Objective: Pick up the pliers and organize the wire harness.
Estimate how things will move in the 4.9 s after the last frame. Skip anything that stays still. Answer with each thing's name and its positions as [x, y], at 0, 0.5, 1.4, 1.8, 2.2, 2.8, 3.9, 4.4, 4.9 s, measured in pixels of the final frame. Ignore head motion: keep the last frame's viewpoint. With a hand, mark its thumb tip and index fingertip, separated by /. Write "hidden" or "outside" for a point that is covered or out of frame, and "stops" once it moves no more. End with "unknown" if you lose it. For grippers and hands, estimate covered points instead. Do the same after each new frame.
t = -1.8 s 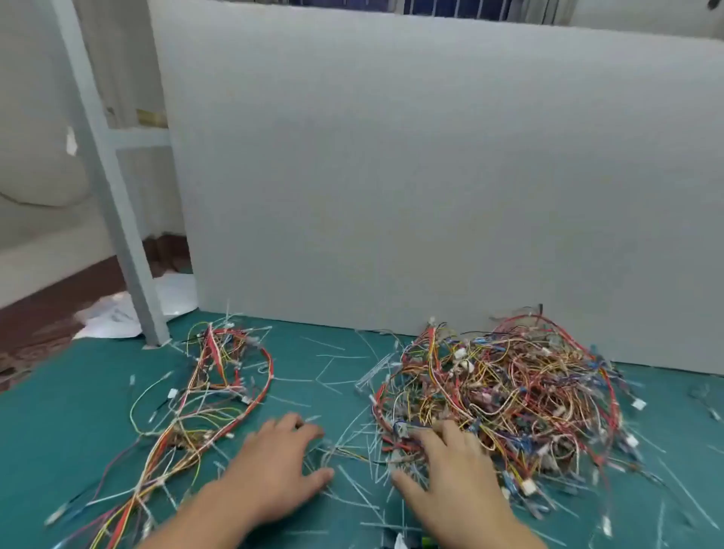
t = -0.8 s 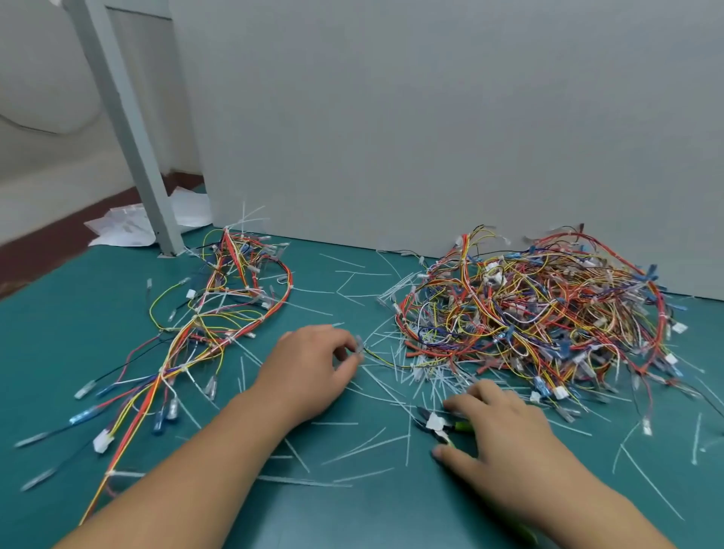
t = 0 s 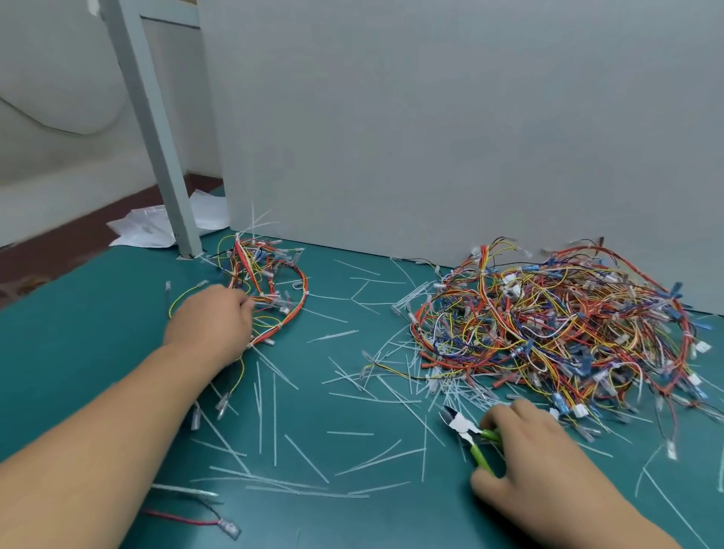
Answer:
green-handled cutting pliers: [477, 441] [480, 395] [489, 372] [476, 372] [461, 349] [590, 319] [496, 330] [496, 350] [499, 345]
multicolored wire harness with zip ties: [232, 351] [252, 307] [282, 363] [284, 300] [392, 327] [497, 361] [440, 372] [398, 392] [414, 385]
looped multicolored wire harness: [258, 311] [263, 280] [347, 316] [227, 311] stops
left hand: [246, 300]/[241, 321] [364, 269]/[370, 284] [367, 334]/[357, 301] [288, 230]/[291, 239] [414, 272]/[416, 273] [412, 335]/[433, 342] [457, 307]/[458, 326] [401, 315]/[410, 335] [424, 327]/[431, 328]
right hand: [467, 460]/[475, 424] [454, 411]/[466, 392] [489, 368]/[431, 334] [477, 370]/[427, 342] [450, 364]/[412, 299] [597, 306]/[514, 255] [478, 326]/[442, 290] [494, 355]/[441, 324] [463, 343]/[484, 322]

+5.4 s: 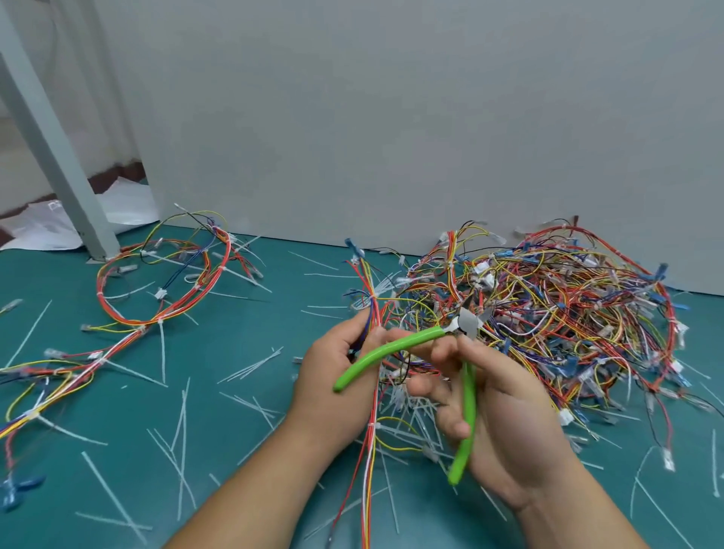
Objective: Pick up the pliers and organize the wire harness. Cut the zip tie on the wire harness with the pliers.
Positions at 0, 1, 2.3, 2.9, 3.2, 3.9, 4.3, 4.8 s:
green-handled cutting pliers: [448, 357] [495, 350] [430, 377] [427, 382] [429, 378] [430, 379] [433, 376] [434, 369]
multicolored wire harness with zip ties: [373, 402] [366, 406] [370, 406] [370, 411] [383, 417] [385, 420] [390, 423] [392, 426]
left hand: [382, 326]/[400, 332] [390, 336]/[403, 327] [376, 322]/[401, 341] [375, 324]/[396, 343] [398, 342]/[426, 335] [404, 347]/[423, 327] [404, 343]/[426, 336] [414, 352]/[438, 332]
right hand: [448, 346]/[435, 362] [483, 369]/[484, 351] [405, 400]/[406, 375] [402, 396]/[418, 386] [408, 390]/[419, 379] [409, 392]/[416, 386] [411, 388]/[422, 378] [412, 377]/[419, 365]

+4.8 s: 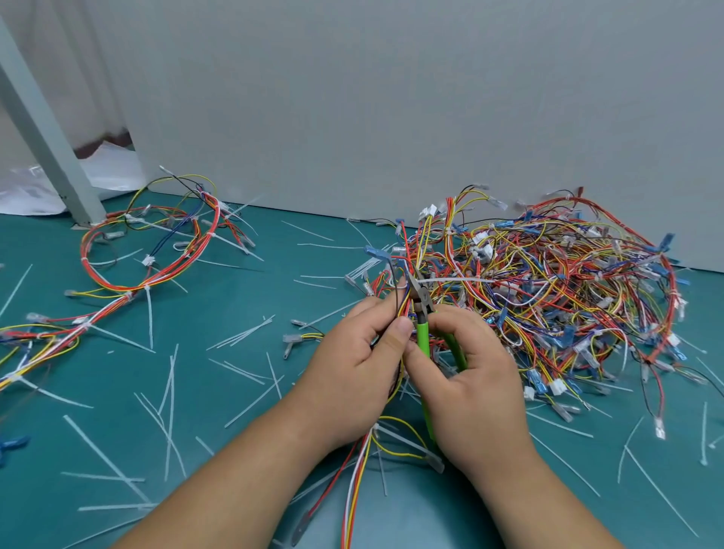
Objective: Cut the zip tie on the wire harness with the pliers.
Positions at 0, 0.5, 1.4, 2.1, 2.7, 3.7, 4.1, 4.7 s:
green-handled cutting pliers: [428, 335] [429, 333] [435, 329] [432, 332] [433, 336] [447, 335] [450, 330] [473, 326]
multicolored wire harness with zip ties: [382, 391] [382, 393] [372, 394] [381, 397] [377, 397] [360, 388] [376, 393] [385, 398]
left hand: [407, 318]/[433, 298] [405, 312]/[434, 318] [402, 314]/[439, 333] [406, 322]/[432, 301] [396, 320]/[417, 304] [366, 295]/[387, 293] [400, 315]/[426, 300] [407, 312]/[400, 262]
right hand: [404, 343]/[412, 331] [408, 344]/[432, 323] [417, 336]/[427, 306] [412, 331]/[413, 310] [407, 341]/[419, 343] [425, 366]/[409, 302] [431, 352]/[412, 287] [463, 345]/[414, 283]

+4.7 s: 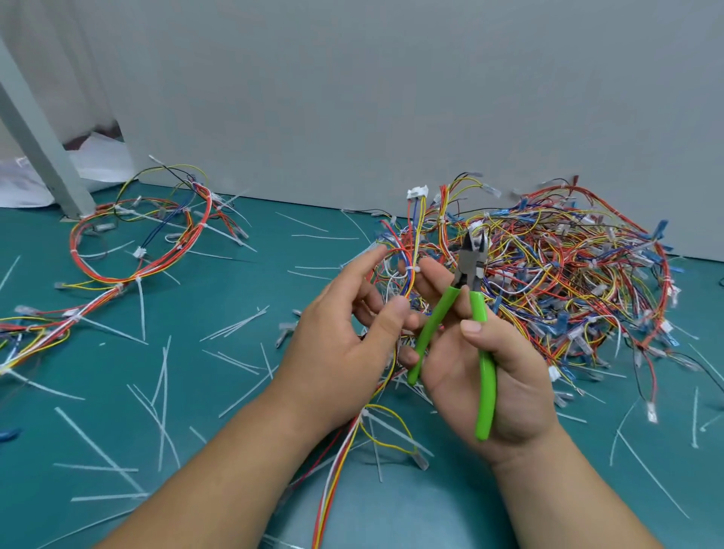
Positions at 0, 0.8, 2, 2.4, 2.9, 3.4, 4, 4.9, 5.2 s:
green-handled cutting pliers: [466, 311] [458, 316] [425, 321] [421, 322] [425, 318] [434, 314] [433, 313] [422, 318] [424, 316]
multicolored wire harness with zip ties: [379, 385] [353, 376] [347, 375] [346, 374] [353, 380] [357, 384] stops
left hand: [400, 299]/[393, 249] [368, 288]/[372, 266] [368, 287]/[383, 266] [363, 287]/[374, 264] [374, 293]/[387, 268] [386, 303]/[401, 280] [389, 304]/[402, 277] [383, 310]/[390, 288] [386, 311]/[392, 287]
right hand: [456, 329]/[408, 270] [456, 318]/[401, 274] [399, 341]/[419, 289] [397, 347]/[406, 294] [401, 334]/[418, 287] [410, 328]/[430, 282] [413, 324]/[426, 284] [397, 323]/[407, 292] [400, 321]/[409, 297]

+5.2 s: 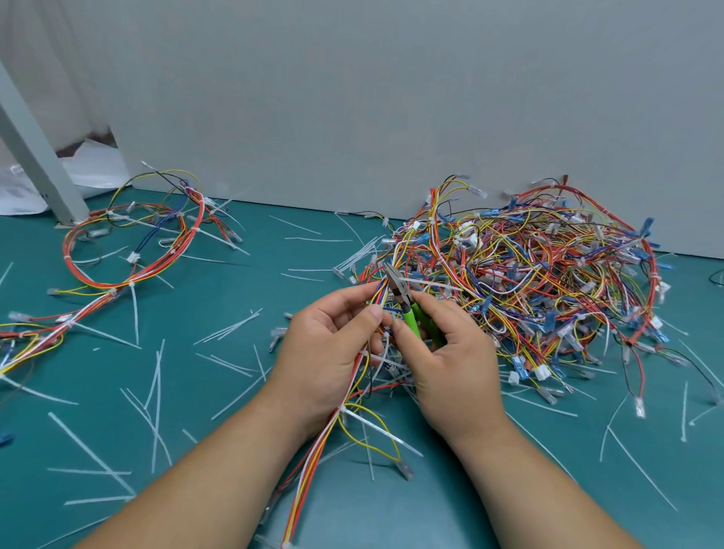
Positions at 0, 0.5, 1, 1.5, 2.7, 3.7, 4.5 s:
left hand: [377, 311]/[382, 288] [374, 310]/[378, 285] [375, 312]/[381, 289] [373, 312]/[378, 288] [363, 310]/[366, 286] stops
right hand: [392, 321]/[400, 297] [396, 324]/[403, 311] [398, 332]/[401, 291] [396, 323]/[399, 296] [387, 336]/[391, 308] [387, 332]/[391, 315] [382, 326]/[391, 307]

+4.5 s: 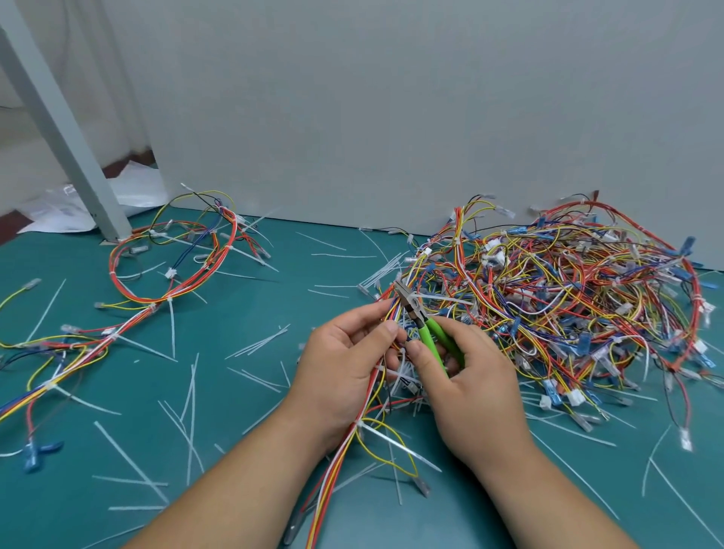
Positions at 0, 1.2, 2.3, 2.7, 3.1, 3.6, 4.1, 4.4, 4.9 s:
right hand: [409, 346]/[418, 326] [409, 351]/[411, 333] [411, 351]/[416, 339] [410, 351]/[416, 331] [412, 347]/[419, 322] [414, 346]/[434, 303] [411, 351]/[426, 305] [417, 347]/[418, 319] [413, 360]/[424, 313]

